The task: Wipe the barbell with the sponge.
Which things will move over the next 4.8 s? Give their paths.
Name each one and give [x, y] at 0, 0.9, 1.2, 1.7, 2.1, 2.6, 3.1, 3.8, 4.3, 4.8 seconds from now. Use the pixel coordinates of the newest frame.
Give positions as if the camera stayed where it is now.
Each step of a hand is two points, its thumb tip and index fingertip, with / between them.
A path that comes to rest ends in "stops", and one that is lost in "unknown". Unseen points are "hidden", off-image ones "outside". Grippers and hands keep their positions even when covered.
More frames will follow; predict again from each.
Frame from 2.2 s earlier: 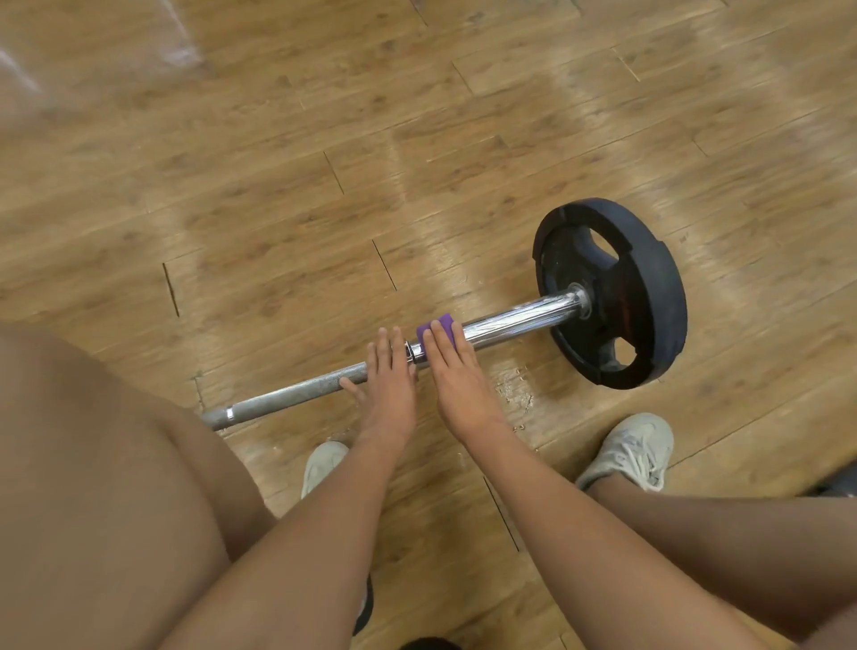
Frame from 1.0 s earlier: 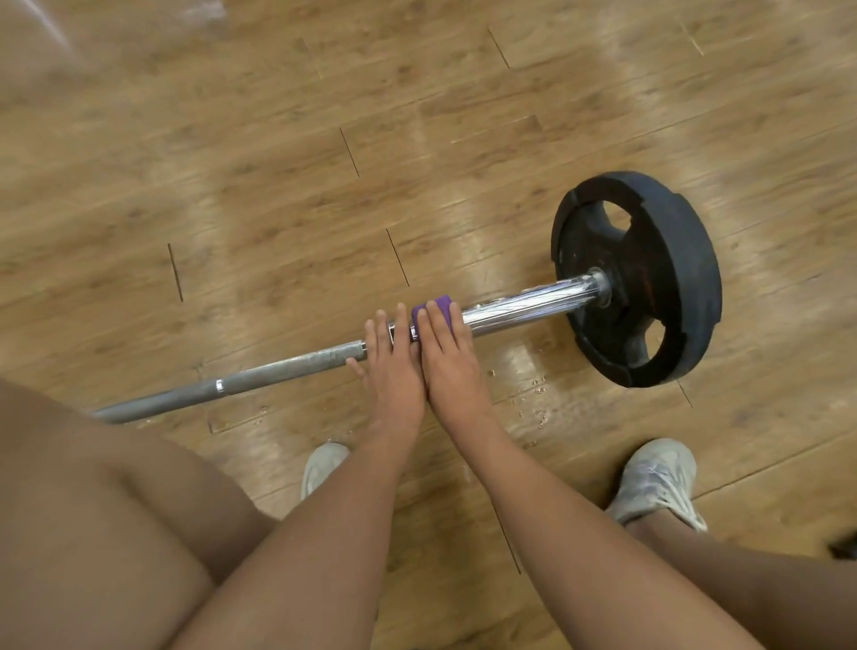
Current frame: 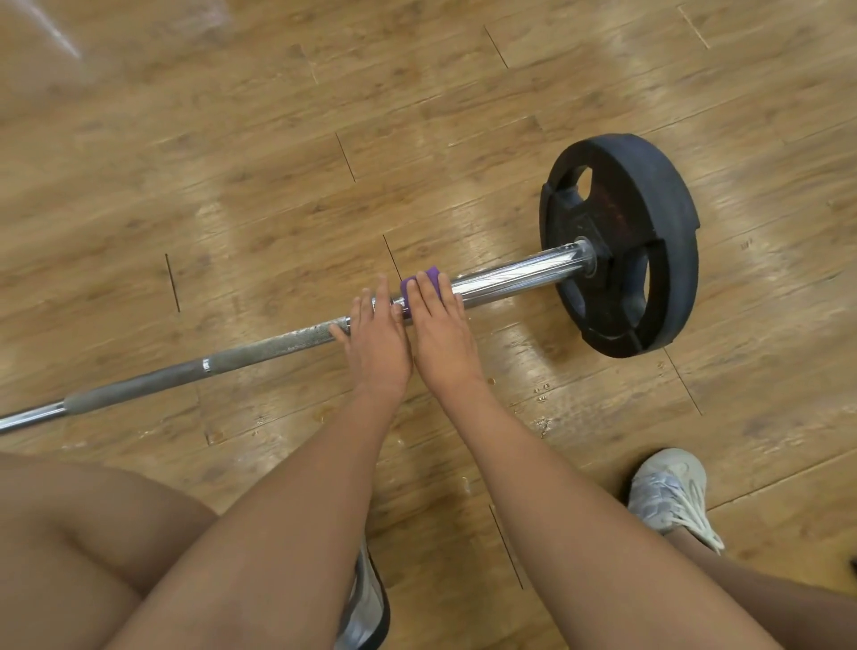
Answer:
purple and black sponge cloth: [422, 285] [418, 263] [416, 260] [411, 249] [413, 253] [423, 268] [449, 275] [461, 311] [462, 330] [468, 350]
chrome barbell with black weight plate: [478, 287] [470, 262] [465, 254] [464, 244] [460, 238] [467, 253] [478, 283] [492, 318] [500, 334] [506, 359]
left hand: [388, 303]/[378, 275] [377, 272]/[373, 253] [374, 261]/[366, 243] [370, 248]/[363, 234] [369, 243]/[361, 228] [375, 262]/[368, 244] [398, 311]/[393, 280] [425, 340]/[418, 308] [427, 360]/[424, 325] [426, 391]/[430, 346]
right hand: [416, 315]/[415, 275] [428, 307]/[412, 257] [430, 313]/[410, 257] [427, 302]/[406, 242] [434, 311]/[409, 249] [439, 322]/[422, 260] [461, 315]/[445, 259] [467, 351]/[458, 295] [471, 371]/[447, 318] [486, 392]/[459, 339]

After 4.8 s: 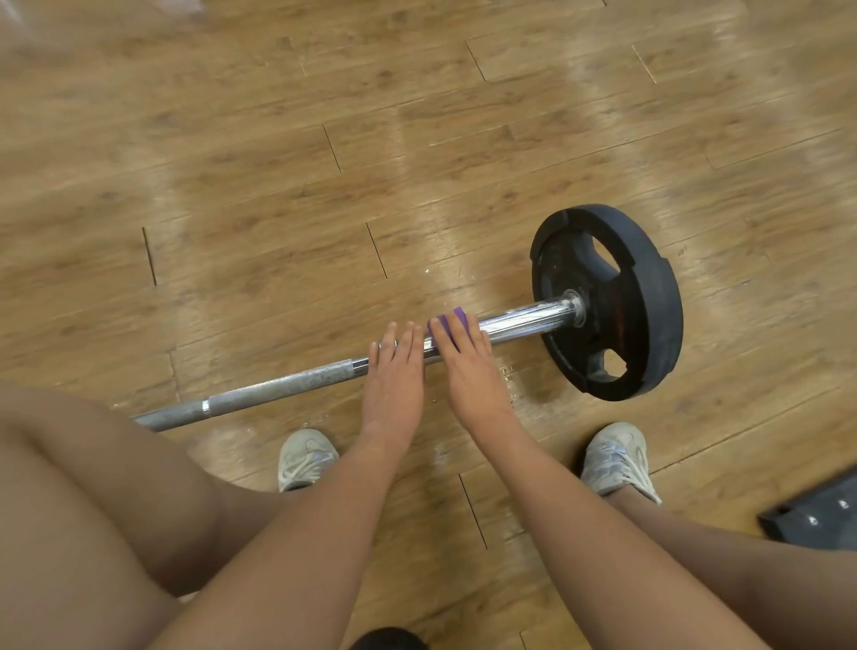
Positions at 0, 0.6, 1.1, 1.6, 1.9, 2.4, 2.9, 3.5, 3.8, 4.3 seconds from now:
purple and black sponge cloth: [449, 323] [481, 355] [481, 382] [485, 389] [480, 377] [477, 353] [483, 329] [486, 301] [485, 294] [487, 287]
chrome barbell with black weight plate: [482, 332] [495, 363] [504, 390] [509, 393] [507, 385] [493, 365] [479, 344] [473, 320] [470, 313] [469, 307]
left hand: [409, 360]/[414, 319] [433, 366]/[425, 345] [448, 406]/[433, 368] [451, 408]/[433, 370] [448, 401]/[432, 362] [439, 379]/[424, 339] [444, 363]/[429, 325] [442, 332]/[422, 299] [440, 323]/[419, 293] [437, 315]/[417, 283]
right hand: [463, 362]/[441, 313] [491, 403]/[476, 344] [498, 432]/[477, 371] [499, 445]/[485, 380] [490, 425]/[481, 363] [476, 391]/[481, 337] [489, 370]/[486, 317] [485, 338]/[490, 281] [488, 333]/[489, 275] [490, 329]/[493, 272]

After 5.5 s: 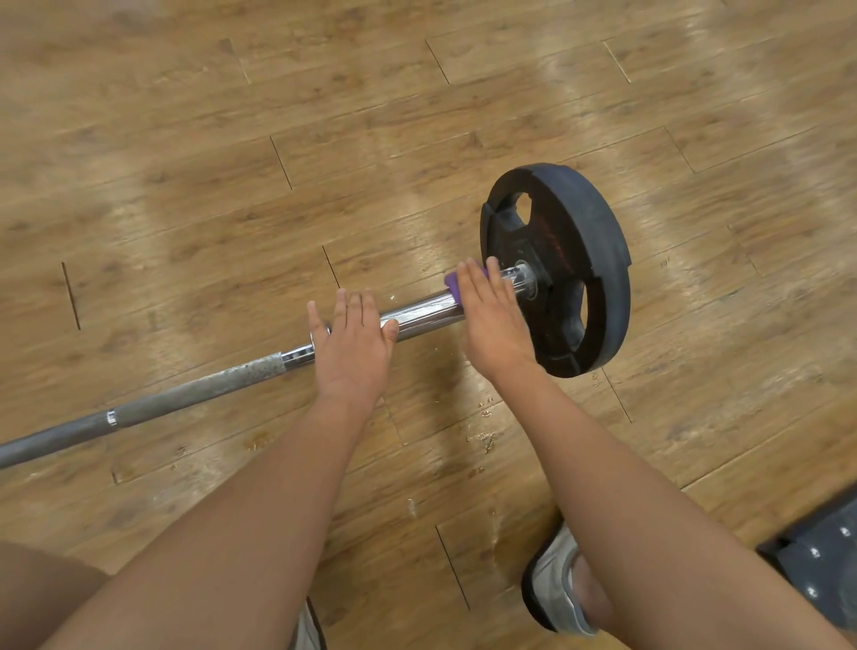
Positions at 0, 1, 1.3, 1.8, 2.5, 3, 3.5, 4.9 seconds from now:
purple and black sponge cloth: [466, 281] [452, 273] [463, 278] [463, 302] [482, 343] [494, 368] [508, 370] [492, 301]
chrome barbell with black weight plate: [423, 315] [417, 305] [419, 310] [430, 334] [451, 373] [461, 396] [465, 405] [435, 337]
left hand: [387, 319]/[362, 289] [382, 308]/[357, 282] [385, 314]/[360, 286] [395, 341]/[368, 310] [442, 380]/[433, 339] [446, 416]/[441, 367] [449, 428]/[447, 375] [435, 344]/[425, 302]
right hand: [483, 321]/[466, 257] [456, 322]/[452, 254] [461, 324]/[461, 258] [477, 349]/[467, 287] [495, 394]/[484, 327] [480, 405]/[494, 353] [511, 419]/[502, 363] [490, 336]/[488, 298]

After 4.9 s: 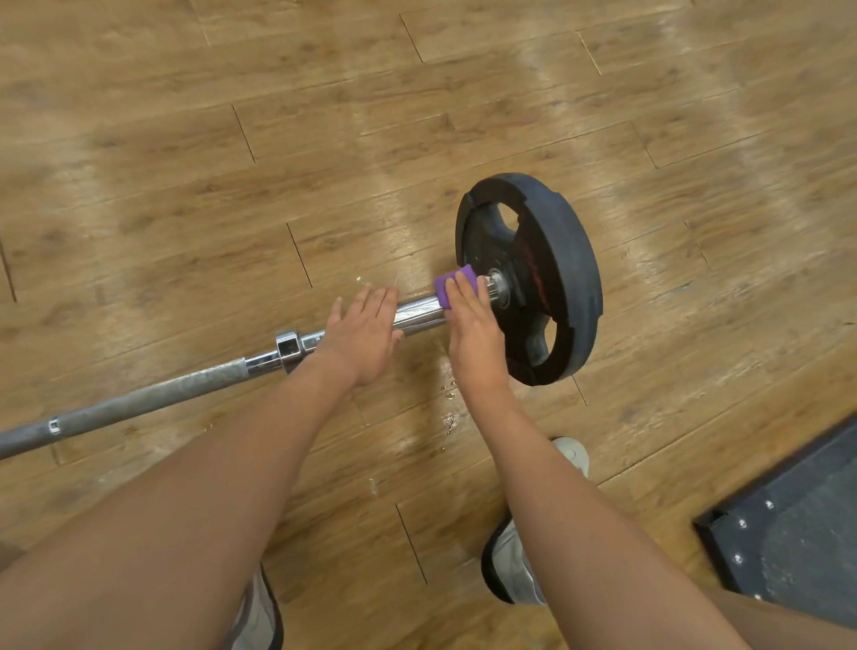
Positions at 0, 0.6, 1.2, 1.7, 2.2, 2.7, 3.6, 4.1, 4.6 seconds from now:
purple and black sponge cloth: [457, 284] [466, 275] [458, 269] [455, 264] [475, 269] [490, 303] [477, 293] [476, 269] [469, 245]
chrome barbell with black weight plate: [399, 319] [399, 314] [395, 307] [393, 303] [399, 314] [411, 350] [406, 333] [394, 310] [384, 282]
left hand: [398, 325]/[390, 283] [397, 318]/[391, 278] [397, 310]/[389, 271] [396, 306]/[388, 266] [400, 317]/[393, 280] [412, 356]/[403, 310] [408, 340]/[398, 295] [400, 313]/[392, 275] [391, 283]/[377, 250]
right hand: [454, 318]/[453, 281] [465, 311]/[466, 272] [472, 312]/[461, 261] [472, 308]/[450, 258] [475, 307]/[467, 260] [489, 344]/[483, 298] [468, 343]/[466, 291] [475, 316]/[470, 263] [467, 294]/[463, 239]

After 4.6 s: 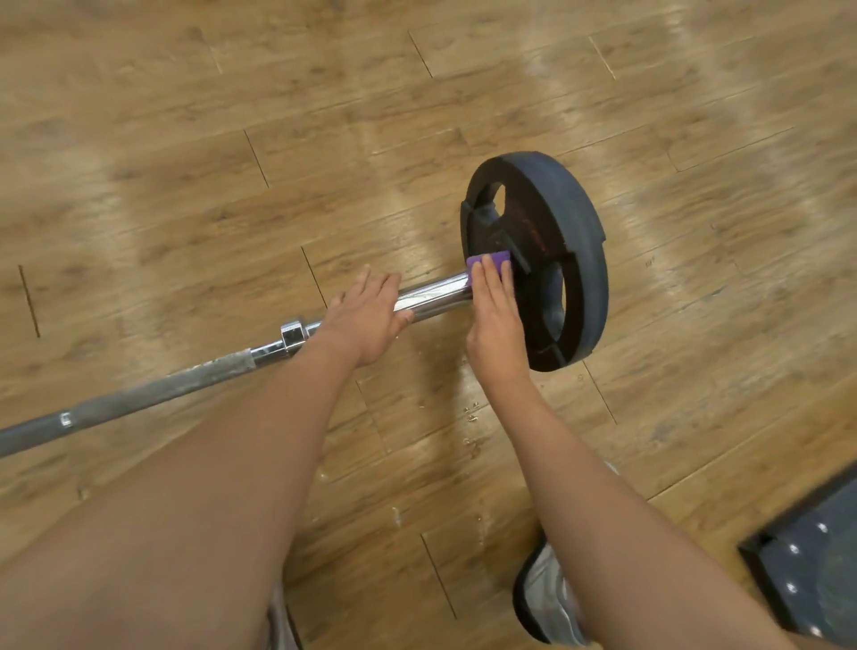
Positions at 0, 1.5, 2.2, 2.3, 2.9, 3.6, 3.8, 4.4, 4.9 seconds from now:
purple and black sponge cloth: [489, 265] [436, 384] [521, 458] [582, 464] outside outside outside outside outside
chrome barbell with black weight plate: [402, 306] [405, 334] [405, 334] [405, 334] [405, 334] [405, 334] hidden hidden hidden
left hand: [409, 308]/[394, 273] [427, 402]/[414, 406] [505, 451]/[536, 430] [574, 474]/[592, 421] outside outside outside outside outside
right hand: [488, 315]/[483, 259] [446, 418]/[483, 353] [534, 473]/[547, 432] [594, 490]/[608, 449] outside outside outside outside outside

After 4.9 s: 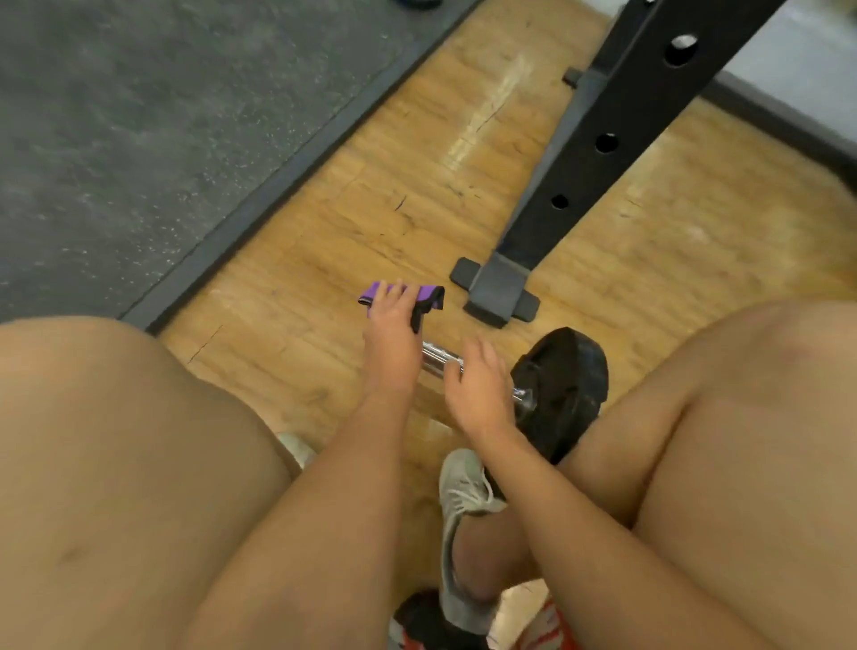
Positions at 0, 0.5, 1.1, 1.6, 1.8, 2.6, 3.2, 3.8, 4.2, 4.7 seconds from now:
purple and black sponge cloth: [402, 296] [404, 331] [433, 343] [434, 338] [431, 338] [417, 322] [417, 324] [417, 328] [431, 332] [413, 321]
left hand: [411, 319]/[419, 292] [403, 358]/[421, 329] [437, 363]/[449, 333] [432, 365]/[447, 334] [426, 361]/[442, 337] [406, 348]/[426, 317] [407, 351]/[427, 319] [419, 357]/[431, 321] [433, 352]/[431, 317] [413, 324]/[407, 298]
right hand: [460, 363]/[472, 337] [503, 360]/[504, 327] [606, 384]/[585, 386] [583, 364]/[598, 338] [565, 376]/[594, 343] [572, 363]/[580, 334] [574, 362]/[579, 334] stops

